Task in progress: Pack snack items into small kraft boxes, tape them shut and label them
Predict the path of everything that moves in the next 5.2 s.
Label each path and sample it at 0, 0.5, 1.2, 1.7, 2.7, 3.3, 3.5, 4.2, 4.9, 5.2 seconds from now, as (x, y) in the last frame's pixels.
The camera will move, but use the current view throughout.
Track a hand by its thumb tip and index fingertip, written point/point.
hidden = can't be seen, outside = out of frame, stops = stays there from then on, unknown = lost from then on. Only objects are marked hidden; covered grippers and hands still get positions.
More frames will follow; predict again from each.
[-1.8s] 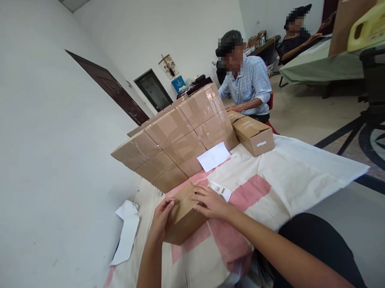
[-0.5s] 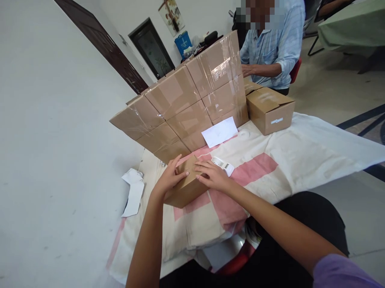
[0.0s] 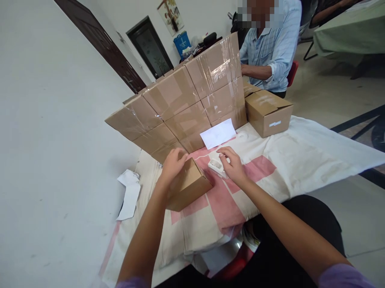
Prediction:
white label sheet: (218, 134) (223, 131) (223, 154) (232, 167) (229, 170) (231, 150) (232, 149) (238, 149) stops
small white label sticker: hidden hidden hidden hidden hidden (211, 149) (211, 151) (216, 165) (206, 182) (206, 182)
left hand: (188, 154)/(188, 153) (214, 136)/(212, 135) (223, 159)/(224, 146) (229, 158)/(226, 153) (226, 155)/(229, 152) (212, 148)/(211, 152) (212, 149)/(209, 153) (197, 158)/(196, 156) (198, 172)/(198, 168) (198, 172)/(199, 168)
right hand: (221, 155)/(215, 155) (245, 139)/(241, 143) (231, 146)/(225, 149) (230, 148)/(232, 156) (226, 154)/(227, 160) (236, 142)/(234, 137) (236, 147)/(237, 136) (213, 167)/(211, 166) (209, 181)/(205, 170) (210, 177)/(206, 166)

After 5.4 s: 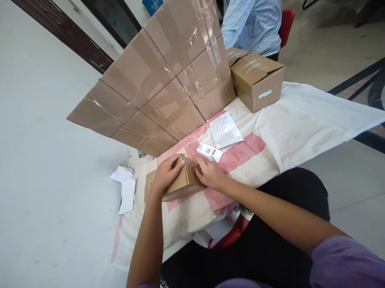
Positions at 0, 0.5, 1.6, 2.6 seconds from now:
small kraft box: (177, 180) (176, 179) (178, 183) (201, 94)
small white label sticker: (194, 170) hidden hidden (232, 89)
left hand: (184, 161)/(186, 156) (184, 161)/(185, 156) (185, 160)/(187, 160) (174, 199)/(176, 196)
right hand: (198, 168)/(192, 158) (198, 170)/(191, 160) (199, 172)/(190, 163) (224, 147)/(271, 99)

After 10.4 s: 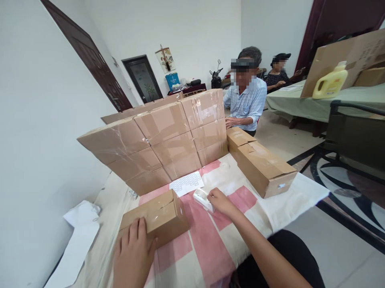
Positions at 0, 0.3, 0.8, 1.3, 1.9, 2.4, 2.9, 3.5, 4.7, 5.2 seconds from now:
left hand: (150, 234)/(143, 220) (201, 229)/(199, 215) (211, 200)/(204, 185) (212, 198)/(201, 184) (208, 198)/(197, 185) (210, 200)/(197, 185) (207, 198)/(195, 185) stops
right hand: (210, 197)/(210, 201) (212, 196)/(209, 201) (209, 193)/(212, 200) (212, 195)/(218, 201) (210, 197)/(218, 202) (210, 198)/(219, 200) (207, 195)/(217, 199) (206, 195)/(217, 200) (211, 187)/(217, 186) (210, 187)/(218, 188)

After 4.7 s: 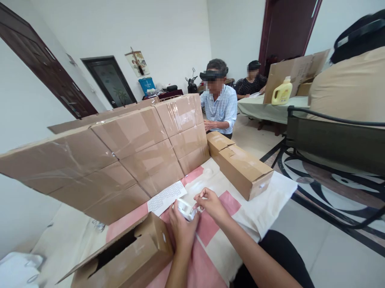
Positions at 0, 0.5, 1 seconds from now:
right hand: (196, 199)/(203, 196) (195, 200)/(204, 199) (228, 251)/(193, 252)

